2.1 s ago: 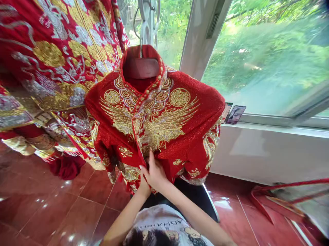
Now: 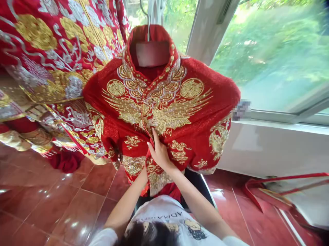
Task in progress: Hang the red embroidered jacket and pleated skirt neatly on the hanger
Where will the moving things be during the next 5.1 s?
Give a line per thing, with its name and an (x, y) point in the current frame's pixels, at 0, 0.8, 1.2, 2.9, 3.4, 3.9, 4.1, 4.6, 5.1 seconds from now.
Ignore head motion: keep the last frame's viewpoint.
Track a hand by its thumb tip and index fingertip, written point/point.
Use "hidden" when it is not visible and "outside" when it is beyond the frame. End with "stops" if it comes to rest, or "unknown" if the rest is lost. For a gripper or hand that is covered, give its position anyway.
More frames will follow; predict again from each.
right hand: (148, 145)/(149, 130) (167, 180)/(172, 175) (161, 178)/(161, 175) (158, 177)/(160, 176) (158, 175)/(160, 176) (159, 173)/(160, 174) (159, 175)/(161, 173) (154, 178)/(156, 175) (150, 183)/(153, 188)

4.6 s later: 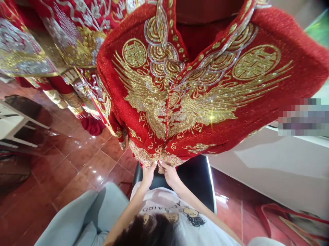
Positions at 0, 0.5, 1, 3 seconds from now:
left hand: (156, 161)/(153, 157) (155, 161)/(152, 161) (161, 164)/(159, 167) (167, 162)/(164, 161)
right hand: (159, 161)/(162, 158) (155, 164)/(156, 168) (160, 162)/(160, 167) (171, 163)/(173, 160)

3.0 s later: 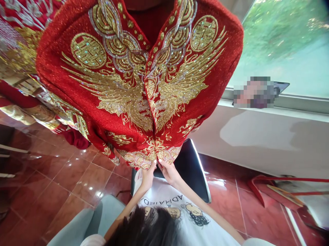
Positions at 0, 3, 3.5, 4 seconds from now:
right hand: (159, 160)/(162, 157) (150, 163)/(151, 166) (150, 159)/(153, 162) (153, 162)/(154, 167)

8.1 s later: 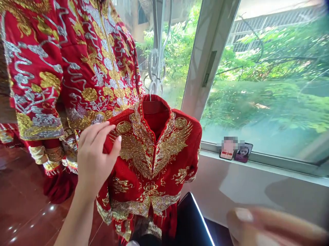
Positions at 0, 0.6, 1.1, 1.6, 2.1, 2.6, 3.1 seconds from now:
red gold-embroidered jacket: (153, 164) (151, 153) (151, 157) (149, 161) (150, 161) (149, 159) (154, 155)
left hand: (119, 138)/(117, 126) (118, 110)/(116, 120) (134, 102)/(129, 112) (126, 105)/(118, 117) (121, 115)/(117, 109) (132, 121)/(121, 108) (128, 123)/(120, 110)

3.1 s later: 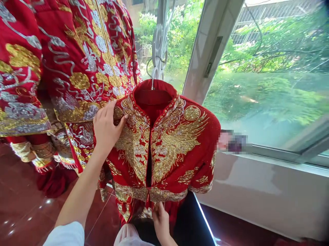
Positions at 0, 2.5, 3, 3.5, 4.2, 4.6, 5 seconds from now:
red pleated drawstring skirt: (144, 212) hidden (162, 173) (161, 173) (160, 178) stops

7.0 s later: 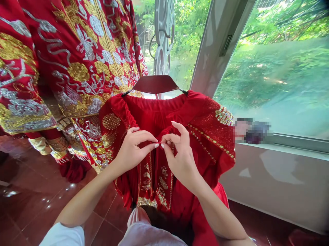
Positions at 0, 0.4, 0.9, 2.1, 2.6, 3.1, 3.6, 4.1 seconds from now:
left hand: (159, 144)/(157, 146) (152, 131)/(151, 134) (163, 154)/(159, 150) (149, 138)/(147, 146) (154, 141)/(153, 143) (145, 142)/(144, 140) (153, 146)/(154, 139) (149, 150)/(148, 154)
right hand: (166, 144)/(170, 124) (167, 142)/(173, 129) (164, 148)/(173, 136) (156, 149)/(154, 137) unknown

